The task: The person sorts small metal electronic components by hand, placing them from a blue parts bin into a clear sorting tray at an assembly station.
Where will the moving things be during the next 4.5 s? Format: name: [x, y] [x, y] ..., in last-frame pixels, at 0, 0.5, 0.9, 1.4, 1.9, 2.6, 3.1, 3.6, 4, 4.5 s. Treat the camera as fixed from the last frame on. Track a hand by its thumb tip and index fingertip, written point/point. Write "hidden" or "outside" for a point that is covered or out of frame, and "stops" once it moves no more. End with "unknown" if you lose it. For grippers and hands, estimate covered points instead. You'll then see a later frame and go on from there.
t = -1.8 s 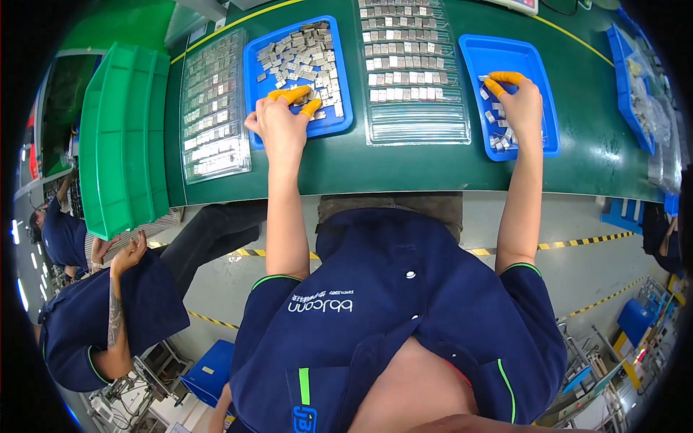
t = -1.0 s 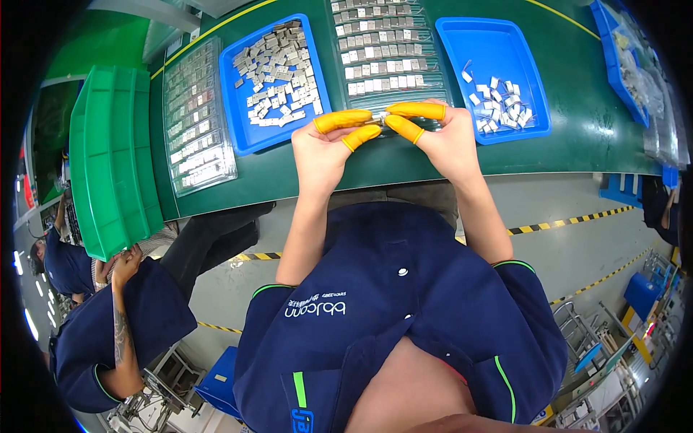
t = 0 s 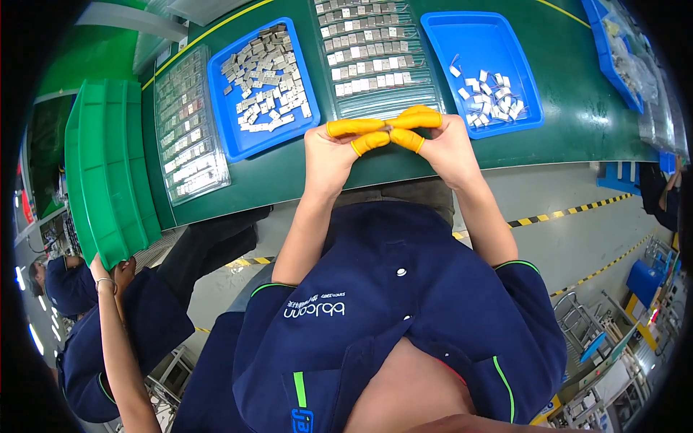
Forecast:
small metal connector shell: [387, 128] [382, 116] [392, 124] [397, 97] hidden hidden hidden hidden hidden [411, 76]
left hand: [382, 137]/[379, 122] [372, 120]/[373, 107] [381, 129]/[382, 112] [393, 106]/[391, 94] [411, 101]/[403, 79] [428, 115]/[411, 82] [433, 108]/[417, 74] [429, 110]/[414, 79] [420, 114]/[411, 82] [276, 119]/[263, 110]
right hand: [394, 138]/[391, 125] [398, 121]/[403, 101] [404, 134]/[398, 125] [423, 107]/[428, 93] [442, 83]/[438, 73] [441, 88]/[438, 79] [436, 89]/[431, 69] [440, 89]/[437, 65] [488, 91]/[500, 71] [483, 82]/[485, 73]

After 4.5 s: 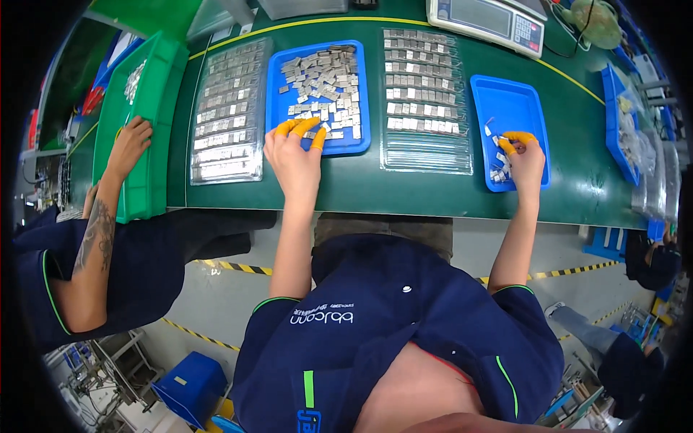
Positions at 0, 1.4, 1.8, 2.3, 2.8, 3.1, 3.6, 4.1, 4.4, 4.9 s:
small metal connector shell: hidden [391, 146] [391, 165] [391, 167] [391, 145] [391, 138] stops
white wired connector insert: [497, 140] [403, 149] [398, 168] hidden hidden hidden hidden hidden hidden hidden
small metal connector shell: hidden hidden hidden hidden hidden [321, 107] [333, 113] [353, 114] [380, 127] [409, 154]
white wired connector insert: hidden hidden hidden hidden hidden hidden [503, 130] [513, 126] [512, 141] [469, 142]
left hand: [321, 132]/[312, 119] [382, 153]/[381, 133] [381, 173]/[380, 157] [385, 180]/[388, 164] [321, 132]/[316, 119] [320, 118]/[311, 106] [329, 119]/[328, 110] [344, 124]/[345, 110] [372, 135]/[373, 119] [394, 155]/[399, 141]
right hand: [505, 143]/[508, 135] [412, 156]/[415, 141] [401, 177]/[403, 162] [393, 180]/[394, 168] [401, 152]/[404, 143] [513, 166]/[527, 156] [512, 148]/[515, 146] [515, 138]/[519, 129] [519, 141]/[524, 134] [477, 142]/[477, 130]

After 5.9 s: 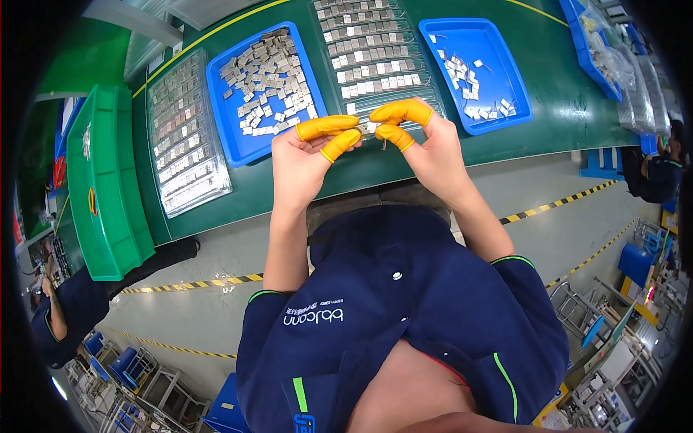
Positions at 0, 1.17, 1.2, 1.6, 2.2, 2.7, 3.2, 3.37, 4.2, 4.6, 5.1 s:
small metal connector shell: [362, 128] [347, 145] [347, 147] [364, 113] stops
small metal connector shell: hidden hidden hidden hidden hidden [269, 113] [326, 120] [331, 127] [383, 162] [385, 166] [367, 112]
white wired connector insert: hidden hidden hidden hidden hidden [484, 65] [347, 114] [343, 122] [390, 161] hidden hidden
left hand: [352, 137]/[350, 119] [350, 153]/[348, 140] [348, 155]/[345, 141] [272, 151]/[265, 142] [282, 125]/[271, 117] [274, 117]/[261, 112] [312, 130]/[310, 114] [323, 133]/[319, 116] [371, 168]/[368, 145] [375, 172]/[374, 155] [274, 163]/[272, 148]
right hand: [385, 130]/[383, 114] [367, 144]/[363, 136] [365, 147]/[361, 136] [380, 113]/[378, 105] [483, 91]/[492, 77] [489, 68]/[493, 64] [363, 119]/[360, 97] [360, 128]/[357, 105] [392, 166]/[385, 144] [388, 171]/[384, 157] [381, 114]/[378, 107]

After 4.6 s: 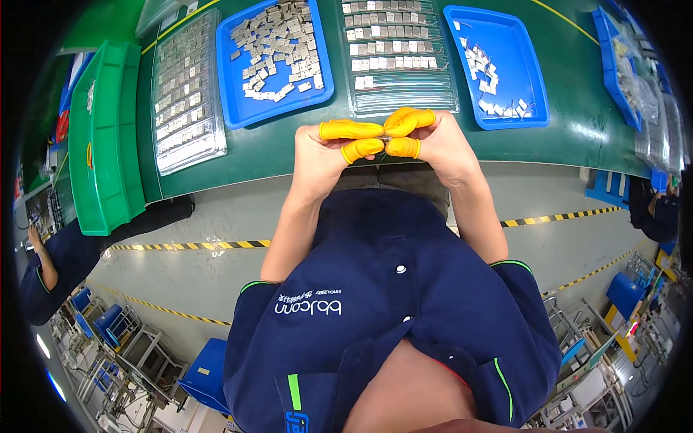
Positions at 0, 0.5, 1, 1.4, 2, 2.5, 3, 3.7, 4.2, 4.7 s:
small metal connector shell: [384, 140] [375, 85] stops
small metal connector shell: hidden hidden hidden [283, 83] [316, 58] [396, 58] [395, 79] [388, 103] [375, 110] [380, 122]
white wired connector insert: hidden hidden hidden hidden [493, 77] [497, 66] [418, 69] [401, 106] [389, 111] [390, 122]
left hand: [374, 146]/[376, 129] [271, 127]/[271, 111] [278, 96]/[268, 85] [280, 90]/[271, 83] [316, 75]/[304, 57] [387, 75]/[381, 53] [386, 95]/[382, 74] [373, 115]/[374, 96] [363, 123]/[363, 105] [368, 134]/[370, 118]
right hand: [388, 147]/[385, 132] [389, 90]/[387, 82] [428, 72]/[433, 62] [494, 82]/[505, 73] [493, 85]/[499, 76] [495, 71]/[498, 63] [414, 81]/[416, 65] [400, 115]/[401, 107] [401, 126]/[397, 120] [405, 134]/[398, 124]

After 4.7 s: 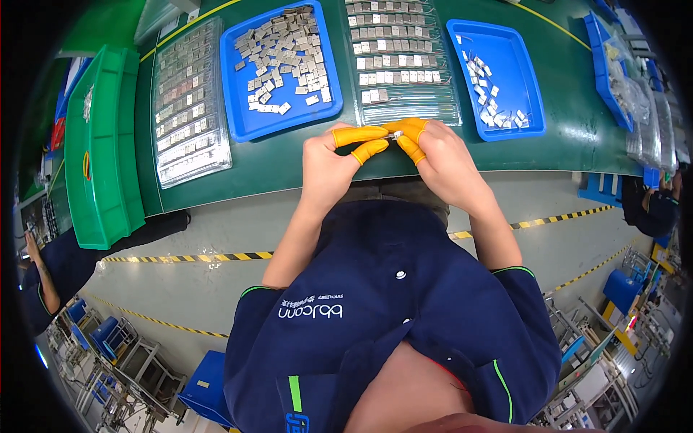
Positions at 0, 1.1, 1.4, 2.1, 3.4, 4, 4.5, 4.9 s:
small metal connector shell: [390, 135] [401, 88] [392, 97] stops
small metal connector shell: hidden hidden [285, 108] [292, 108] [384, 108] [392, 120] [391, 119] [392, 144]
white wired connector insert: hidden hidden hidden [473, 73] [406, 106] [403, 112] [403, 120] [404, 148]
left hand: [377, 147]/[378, 131] [340, 140]/[338, 120] [263, 124]/[246, 103] [286, 116]/[280, 102] [373, 109]/[368, 97] [387, 132]/[386, 114] [384, 131]/[382, 112] [386, 150]/[387, 133]
right hand: [412, 147]/[405, 136] [408, 96]/[409, 86] [404, 100]/[403, 92] [480, 84]/[486, 73] [419, 110]/[422, 93] [417, 118]/[416, 102] [413, 129]/[413, 114] [406, 155]/[403, 142]

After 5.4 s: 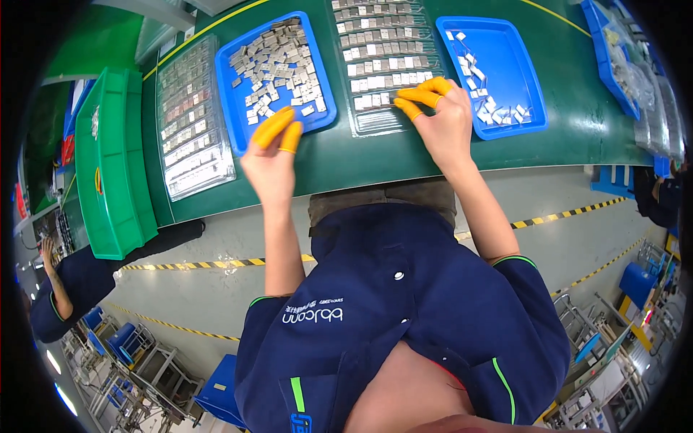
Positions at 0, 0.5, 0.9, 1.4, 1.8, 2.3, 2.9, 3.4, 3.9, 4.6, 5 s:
small metal connector shell: [307, 110] [304, 110] [294, 101] [318, 95] [378, 102] [383, 111] [389, 117] [400, 101] stops
white wired connector insert: hidden hidden [468, 68] [501, 65] [405, 97] [397, 114] hidden hidden hidden hidden hidden
small metal connector shell: hidden hidden hidden hidden hidden hidden hidden hidden [297, 101] [344, 107] [393, 120]
white wired connector insert: hidden hidden hidden hidden hidden hidden hidden hidden hidden [496, 68] [407, 115]
left hand: [300, 127]/[290, 113] [303, 118]/[297, 106] [288, 112]/[285, 102] [307, 105]/[306, 87] [367, 106]/[365, 92] [375, 113]/[373, 100] [381, 125]/[381, 111] [291, 112]/[280, 100] [294, 110]/[285, 102] [337, 116]/[331, 101] [386, 130]/[380, 113]
right hand: [406, 104]/[407, 95] [456, 88]/[456, 76] [485, 80]/[484, 71] [497, 69]/[503, 63] [415, 102]/[414, 82] [409, 116]/[407, 101] [402, 124]/[401, 113] [412, 102]/[413, 95] [495, 82]/[499, 75] [489, 78]/[491, 66] [421, 118]/[418, 103]

